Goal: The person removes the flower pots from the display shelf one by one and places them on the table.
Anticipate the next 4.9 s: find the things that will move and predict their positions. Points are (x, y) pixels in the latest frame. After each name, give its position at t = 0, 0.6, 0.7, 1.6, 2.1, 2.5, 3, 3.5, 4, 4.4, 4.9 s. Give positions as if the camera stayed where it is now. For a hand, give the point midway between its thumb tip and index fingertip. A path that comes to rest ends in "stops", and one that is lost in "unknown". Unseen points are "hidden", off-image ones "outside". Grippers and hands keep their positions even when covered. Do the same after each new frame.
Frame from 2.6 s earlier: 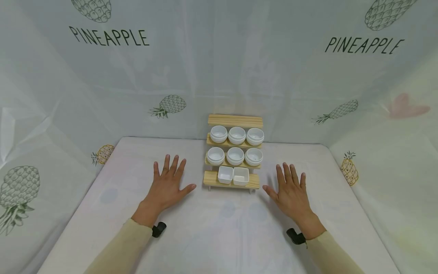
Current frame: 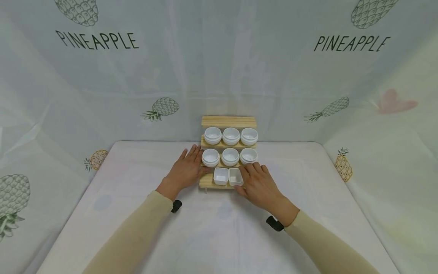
white square flower pot: (236, 177) (237, 178) (238, 179) (200, 201) (187, 203) stops
right hand: (240, 178) (243, 179) (244, 180) (205, 204) (193, 207) (193, 207) (193, 205) (193, 202) (208, 188) (223, 180) (224, 179)

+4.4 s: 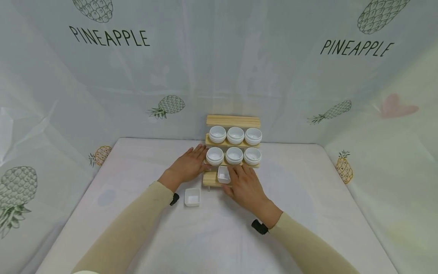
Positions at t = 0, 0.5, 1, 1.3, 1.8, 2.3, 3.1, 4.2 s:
white square flower pot: (224, 174) (225, 176) (220, 186) (215, 191) (210, 196) stops
right hand: (227, 178) (229, 177) (226, 188) (220, 194) (215, 199) (213, 199) (213, 201) (231, 188)

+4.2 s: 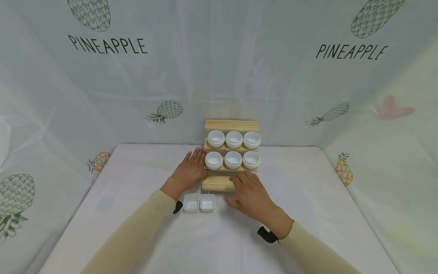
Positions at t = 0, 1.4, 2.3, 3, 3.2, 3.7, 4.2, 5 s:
white round flower pot: (251, 161) (251, 160) (243, 179) (228, 200) (226, 201) stops
right hand: (230, 191) (255, 163) (248, 182) (233, 204) (230, 206) (227, 207) (227, 207) (239, 167)

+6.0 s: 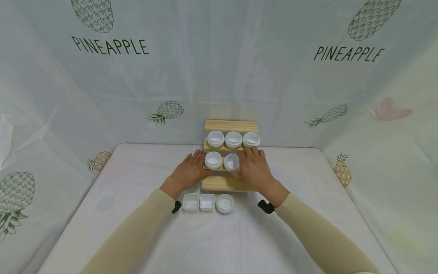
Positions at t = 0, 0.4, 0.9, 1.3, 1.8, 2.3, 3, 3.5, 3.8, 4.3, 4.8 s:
white round flower pot: (232, 162) (233, 167) (238, 175) (241, 183) (243, 199) (243, 203) stops
right hand: (237, 166) (238, 169) (245, 179) (248, 188) (249, 202) (249, 207) (249, 209) (249, 208) (247, 204) (232, 176) (216, 164)

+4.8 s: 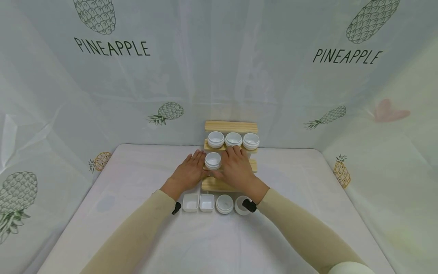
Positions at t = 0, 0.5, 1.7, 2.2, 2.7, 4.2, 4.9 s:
white round flower pot: (213, 161) (213, 160) (225, 171) (239, 179) (255, 192) (262, 206) (262, 206)
right hand: (216, 164) (215, 163) (229, 175) (244, 184) (261, 196) (266, 210) (267, 197)

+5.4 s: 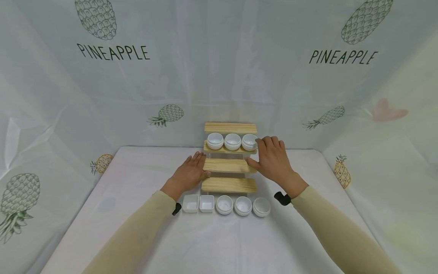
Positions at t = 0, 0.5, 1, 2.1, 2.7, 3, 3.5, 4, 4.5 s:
white round flower pot: (250, 142) (250, 142) (249, 142) (254, 145) (262, 161) (267, 172) (277, 190) (280, 204) (280, 207)
right hand: (254, 152) (255, 146) (254, 147) (260, 148) (268, 165) (272, 176) (283, 194) (285, 208) (285, 211)

